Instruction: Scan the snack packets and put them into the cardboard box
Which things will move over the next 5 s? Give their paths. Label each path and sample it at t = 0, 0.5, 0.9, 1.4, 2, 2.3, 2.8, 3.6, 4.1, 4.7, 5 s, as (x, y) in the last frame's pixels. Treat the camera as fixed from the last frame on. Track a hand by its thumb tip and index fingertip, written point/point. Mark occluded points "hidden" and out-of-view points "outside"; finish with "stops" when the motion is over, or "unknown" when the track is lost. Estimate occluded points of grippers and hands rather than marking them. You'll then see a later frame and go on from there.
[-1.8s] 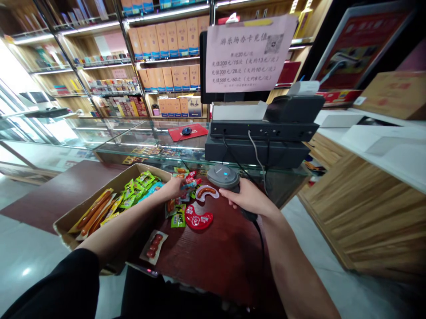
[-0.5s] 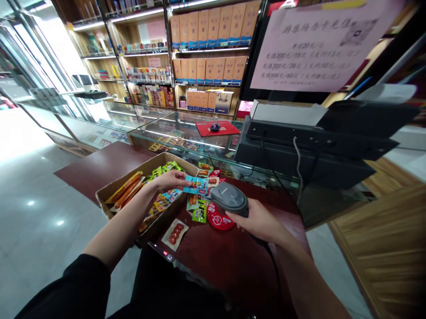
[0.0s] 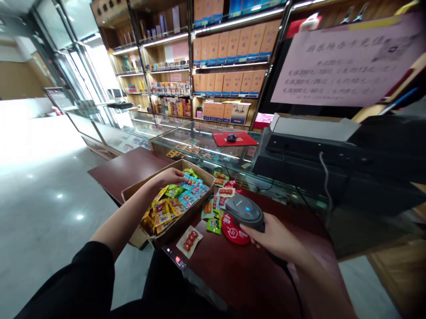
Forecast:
gray barcode scanner: (246, 212) (239, 211) (245, 209) (286, 199) (296, 200) (286, 200) (266, 204) (266, 203) (267, 202) (252, 205) (244, 203)
blue snack packet: (191, 181) (199, 188) (199, 188) hidden hidden hidden hidden hidden hidden hidden hidden
yellow snack packet: hidden hidden hidden hidden (228, 191) (230, 188) (230, 190) (233, 187) (233, 188) (185, 186) (169, 200)
left hand: (191, 181)/(188, 182) (191, 192)/(189, 189) (191, 187)/(189, 186) (223, 190)/(223, 189) (230, 201)/(229, 195) (235, 194)/(233, 192) (233, 192)/(230, 186) (235, 190)/(227, 183) (235, 191)/(226, 183) (184, 182)/(180, 179) (168, 200)/(166, 195)
right hand: (240, 225)/(237, 217) (233, 225)/(232, 220) (239, 222)/(238, 217) (277, 212)/(281, 219) (287, 213)/(289, 217) (278, 214)/(277, 211) (261, 217)/(262, 216) (261, 216)/(263, 217) (262, 215)/(263, 216) (247, 218)/(248, 218) (238, 215)/(241, 215)

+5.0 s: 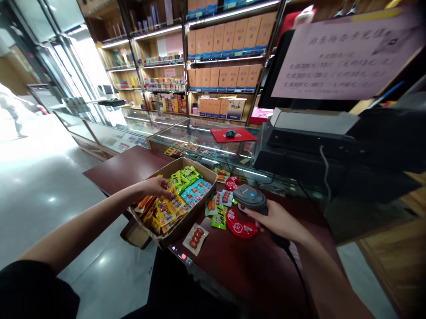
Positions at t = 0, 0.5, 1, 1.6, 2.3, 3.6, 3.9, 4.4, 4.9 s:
gray barcode scanner: (251, 198) (289, 208) (302, 227) (284, 229) (282, 226) (275, 221) (275, 222) (249, 196) (241, 187)
green snack packet: hidden (238, 197) (238, 196) (244, 196) (249, 188) (251, 191) (248, 188) (185, 169) (186, 172)
left hand: (174, 199)/(171, 194) (223, 189)/(222, 187) (237, 199)/(234, 193) (242, 200)/(240, 193) (250, 188)/(248, 184) (253, 193)/(252, 189) (250, 191)/(248, 188) (183, 169)/(180, 165) (178, 169)/(179, 165)
right hand: (246, 211)/(247, 211) (278, 219)/(285, 224) (289, 238)/(289, 236) (273, 239)/(273, 240) (269, 234)/(268, 237) (264, 229)/(265, 235) (262, 230)/(265, 234) (238, 205)/(245, 211) (233, 198)/(238, 202)

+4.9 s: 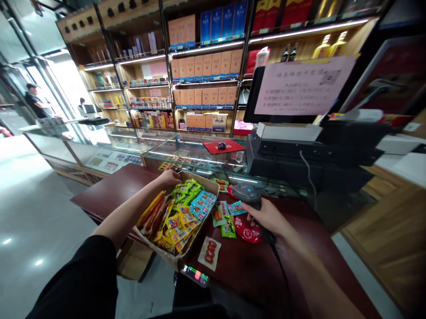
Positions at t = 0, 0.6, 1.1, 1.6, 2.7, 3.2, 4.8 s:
gray barcode scanner: (247, 194) (300, 216) (302, 226) (288, 228) (284, 220) (269, 210) (294, 226)
blue snack packet: (236, 208) (236, 208) (241, 209) (244, 206) (254, 201) (223, 186) (208, 198)
left hand: (181, 183)/(180, 180) (242, 200)/(241, 198) (241, 208)/(238, 203) (248, 208)/(242, 204) (255, 201)/(250, 198) (224, 185)/(220, 184) unknown
right hand: (241, 205)/(245, 208) (290, 226)/(293, 231) (291, 235)/(295, 241) (279, 237)/(280, 240) (275, 228)/(277, 235) (261, 219)/(263, 223) (284, 234)/(285, 239)

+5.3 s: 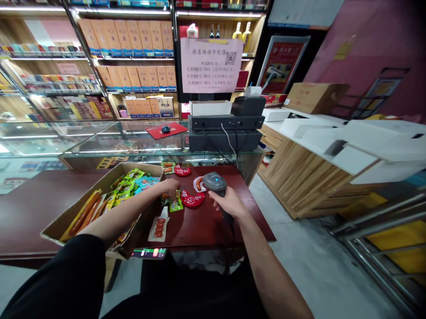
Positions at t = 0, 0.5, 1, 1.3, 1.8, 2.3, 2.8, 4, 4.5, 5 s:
gray barcode scanner: (214, 183) (212, 185) (206, 186) (205, 186) (205, 186) (186, 172) (178, 173) (218, 182) (216, 183) (215, 184)
green snack packet: (176, 202) (181, 188) (187, 175) (186, 175) (186, 175) (136, 165) (133, 171) hidden hidden hidden
blue snack packet: (171, 188) (171, 188) (171, 188) (171, 188) (171, 188) (171, 188) (171, 188) (171, 188) (180, 189) (186, 181)
right hand: (209, 192)/(211, 194) (206, 194)/(207, 195) (200, 196)/(203, 198) (200, 196)/(202, 199) (200, 196)/(202, 197) (180, 182)/(186, 186) (172, 182)/(178, 184) (213, 190)/(216, 193) (211, 191)/(213, 195) (209, 193)/(212, 196)

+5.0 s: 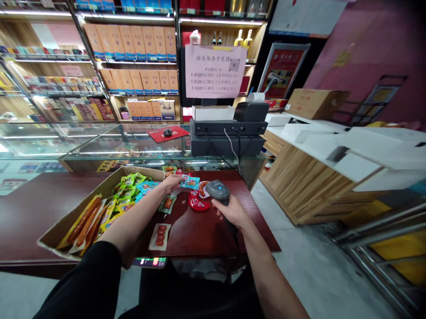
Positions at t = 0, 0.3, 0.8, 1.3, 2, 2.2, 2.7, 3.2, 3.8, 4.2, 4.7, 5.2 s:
gray barcode scanner: (218, 191) (216, 192) (211, 192) (213, 192) (213, 192) (213, 192) (200, 186) (182, 186) (189, 189) (206, 194) (210, 199) (205, 197)
blue snack packet: (188, 186) (192, 182) (188, 186) (191, 182) (193, 182) (193, 183) (163, 173) (151, 188) stops
green snack packet: (168, 204) (168, 204) (168, 204) (168, 204) (168, 204) (168, 204) (168, 204) (168, 204) (168, 204) (178, 204) (183, 192) (183, 192)
right hand: (212, 201)/(214, 204) (210, 202)/(212, 204) (207, 201)/(209, 202) (208, 201)/(210, 202) (209, 201)/(210, 203) (208, 201)/(210, 203) (194, 195)/(198, 198) (179, 197)/(184, 200) (185, 200)/(188, 202) (201, 205)/(204, 206) (204, 209)/(208, 212) (200, 207)/(203, 209)

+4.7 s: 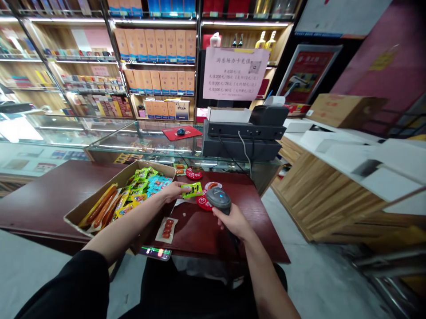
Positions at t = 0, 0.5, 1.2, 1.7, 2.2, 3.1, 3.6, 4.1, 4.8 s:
gray barcode scanner: (219, 199) (214, 197) (214, 200) (206, 191) (184, 178) (213, 174) (230, 168) (222, 166) (211, 172)
green snack packet: (192, 190) (193, 189) (196, 187) (190, 179) (145, 171) hidden hidden hidden hidden
green snack packet: (180, 168) (180, 168) (180, 168) (180, 168) (180, 168) (180, 168) (185, 166) (199, 181) (199, 185)
left hand: (194, 190)/(194, 188) (197, 188)/(197, 187) (196, 186)/(192, 185) (188, 179)/(186, 178) (144, 166)/(140, 167) (182, 165)/(182, 164) (186, 166)/(186, 168) (194, 184)/(195, 184) (195, 186)/(193, 183)
right hand: (213, 208)/(216, 212) (209, 205)/(211, 208) (209, 209)/(212, 210) (200, 201)/(204, 203) (180, 188)/(184, 190) (208, 182)/(211, 185) (226, 177)/(228, 179) (220, 175)/(222, 178) (208, 181)/(210, 181)

